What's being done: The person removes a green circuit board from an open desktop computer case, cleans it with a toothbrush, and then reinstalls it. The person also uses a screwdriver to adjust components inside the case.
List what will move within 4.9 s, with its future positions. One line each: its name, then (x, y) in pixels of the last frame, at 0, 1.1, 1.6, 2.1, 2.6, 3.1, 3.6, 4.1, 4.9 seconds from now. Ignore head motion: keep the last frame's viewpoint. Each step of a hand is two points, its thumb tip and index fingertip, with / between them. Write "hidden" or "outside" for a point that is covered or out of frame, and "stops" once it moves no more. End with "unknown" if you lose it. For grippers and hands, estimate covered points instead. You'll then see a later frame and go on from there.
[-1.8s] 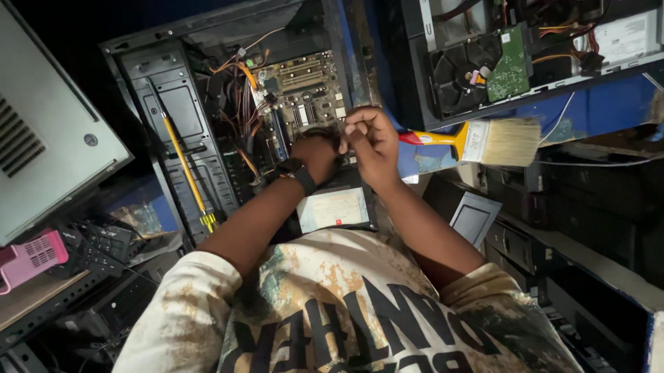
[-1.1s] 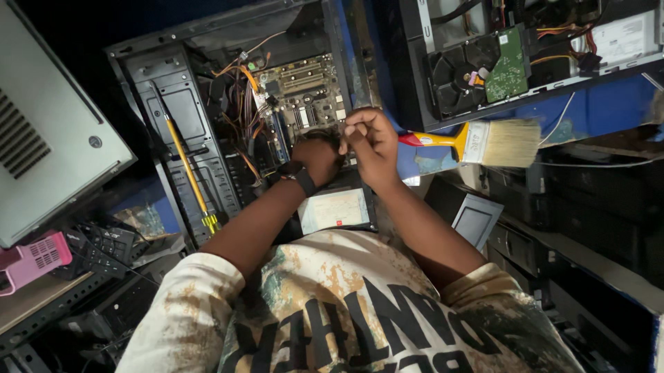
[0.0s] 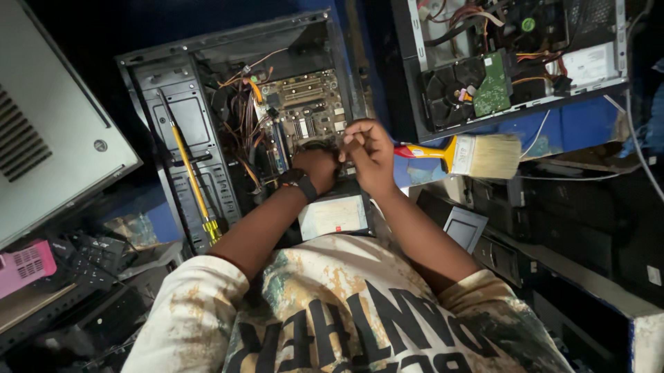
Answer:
left hand: (332, 171)/(335, 165) (336, 169)/(332, 166) (343, 157)/(341, 161) (355, 152)/(354, 157) (286, 177)/(295, 164) (200, 218)/(198, 212) (201, 228)/(197, 223) (202, 229)/(195, 220) (196, 225)/(188, 216)
right hand: (348, 138)/(350, 131) (350, 137)/(351, 131) (349, 136)/(350, 131) (349, 138)/(350, 132) (350, 137)/(351, 131) (338, 146)/(337, 141) (313, 178)/(307, 166) (316, 176)/(320, 166) (289, 112)/(304, 96)

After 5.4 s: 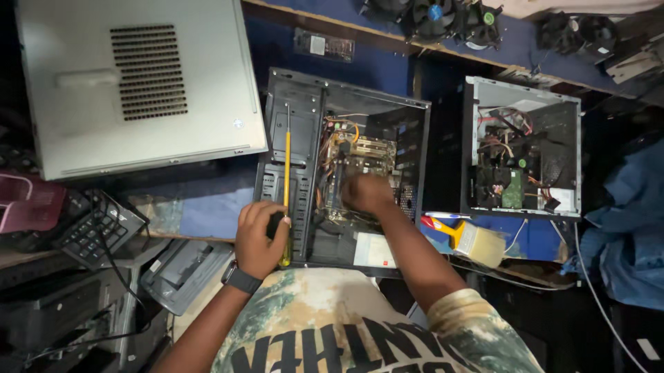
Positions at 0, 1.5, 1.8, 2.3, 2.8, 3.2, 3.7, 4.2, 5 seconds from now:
green RAM stick: (338, 184) (341, 186) (341, 184) (368, 172) (359, 229) (341, 232) (311, 218) (314, 237) (326, 224)
white and blue toothbrush: (447, 214) (447, 214) (447, 214) (447, 214) (447, 214) (447, 214) (447, 214) (469, 223) (479, 243)
left hand: (286, 219)/(282, 208) (289, 220)/(285, 211) (289, 219)/(284, 211) (288, 219)/(284, 210) (318, 224)/(325, 206) (311, 224)/(324, 218) (301, 244)/(306, 220) (300, 237)/(311, 228) (314, 232)/(325, 217)
right hand: (346, 192)/(349, 190) (340, 188)/(354, 185) (346, 184)/(351, 181) (373, 170)/(372, 167) (362, 229)/(355, 220) (400, 224)/(398, 219) (448, 229)/(449, 232) (452, 213)/(465, 225) (474, 236)/(475, 238)

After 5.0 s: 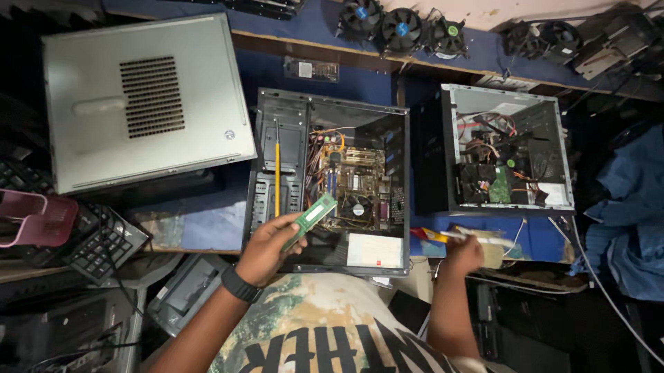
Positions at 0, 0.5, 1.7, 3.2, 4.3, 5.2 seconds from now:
green RAM stick: (308, 221) (324, 194) (322, 211) (335, 216) (354, 240) (356, 249)
white and blue toothbrush: (465, 237) (377, 234) (364, 226) (412, 187) (385, 233) (370, 264)
left hand: (297, 227)/(307, 214) (310, 198)/(328, 180) (308, 211)/(324, 198) (319, 221)/(328, 207) (349, 241)/(348, 241) (350, 254)/(350, 252)
right hand: (461, 232)/(462, 234) (378, 249)/(379, 233) (364, 237)/(370, 236) (424, 200)/(424, 194) (404, 251)/(405, 244) (399, 264)/(399, 255)

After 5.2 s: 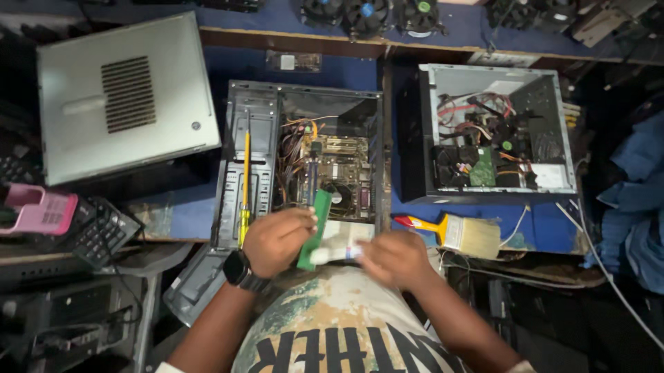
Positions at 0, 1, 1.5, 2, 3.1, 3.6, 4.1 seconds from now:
green RAM stick: (314, 229) (310, 239) (297, 231) (298, 205) (315, 231) (315, 238) (317, 237)
white and blue toothbrush: (351, 251) (354, 237) (378, 217) (356, 243) (349, 257) (372, 217) (353, 248)
left hand: (309, 234)/(308, 232) (305, 243)/(304, 241) (309, 237)/(304, 232) (300, 213)/(304, 194) (309, 236)/(320, 215) (311, 241)/(323, 220) (312, 241)/(324, 221)
right hand: (366, 245)/(367, 236) (367, 236)/(368, 230) (384, 223)/(385, 215) (365, 248)/(364, 239) (362, 250)/(373, 253) (376, 235)/(379, 234) (369, 245)/(370, 238)

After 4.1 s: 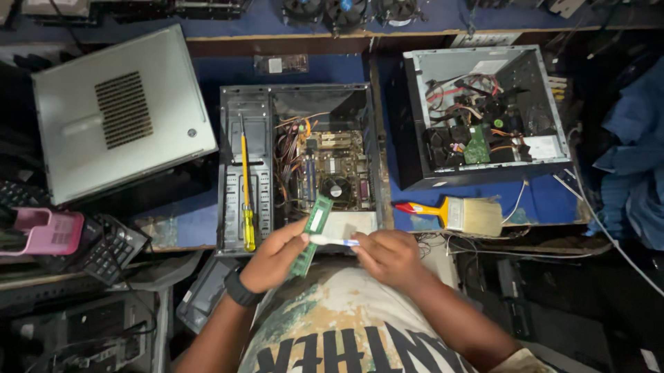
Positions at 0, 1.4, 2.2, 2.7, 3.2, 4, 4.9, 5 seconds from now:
green RAM stick: (311, 235) (308, 221) (296, 228) (279, 221) (273, 227) hidden hidden hidden
white and blue toothbrush: (348, 242) (397, 208) (344, 253) (332, 218) (323, 218) (211, 236) (197, 241) (196, 241)
left hand: (307, 239)/(317, 219) (306, 227)/(315, 207) (290, 232)/(287, 231) (273, 225)/(270, 225) (267, 229)/(263, 228) (306, 260)/(315, 244) (227, 258)/(248, 229) (226, 252)/(256, 228)
right hand: (364, 238)/(364, 231) (404, 214)/(403, 205) (354, 248)/(352, 242) (341, 230)/(343, 221) (331, 229)/(331, 223) (219, 278)/(235, 236) (217, 267)/(230, 234) (212, 270)/(225, 235)

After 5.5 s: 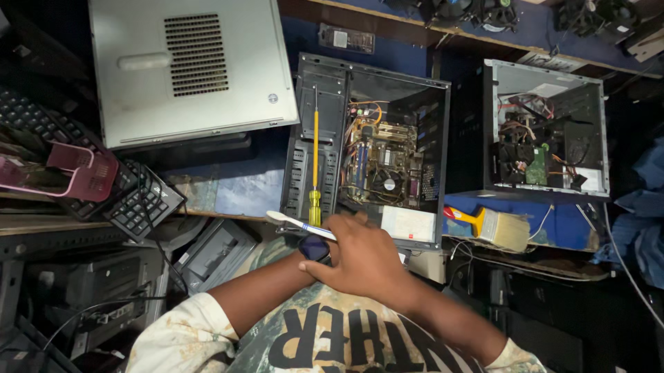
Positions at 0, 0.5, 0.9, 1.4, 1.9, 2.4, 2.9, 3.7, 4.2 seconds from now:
green RAM stick: hidden hidden hidden (384, 198) (387, 207) (393, 217) (394, 225) (392, 229) (392, 233)
white and blue toothbrush: (304, 226) (320, 220) (431, 208) (420, 225) (431, 211) (405, 254) (435, 220) (406, 265) (439, 226)
left hand: (370, 248)/(371, 234) (369, 243)/(370, 231) (357, 221)/(364, 212) (379, 203)/(379, 191) (383, 208)/(383, 203) (387, 219)/(388, 212) (389, 224)/(393, 219) (389, 228)/(391, 222) (389, 230)/(391, 225)
right hand: (306, 268)/(329, 231) (324, 253)/(335, 222) (431, 219)/(428, 219) (423, 230)/(421, 231) (430, 224)/(438, 217) (423, 251)/(436, 246) (433, 239)/(438, 231) (421, 262)/(429, 252) (436, 242)/(442, 235)

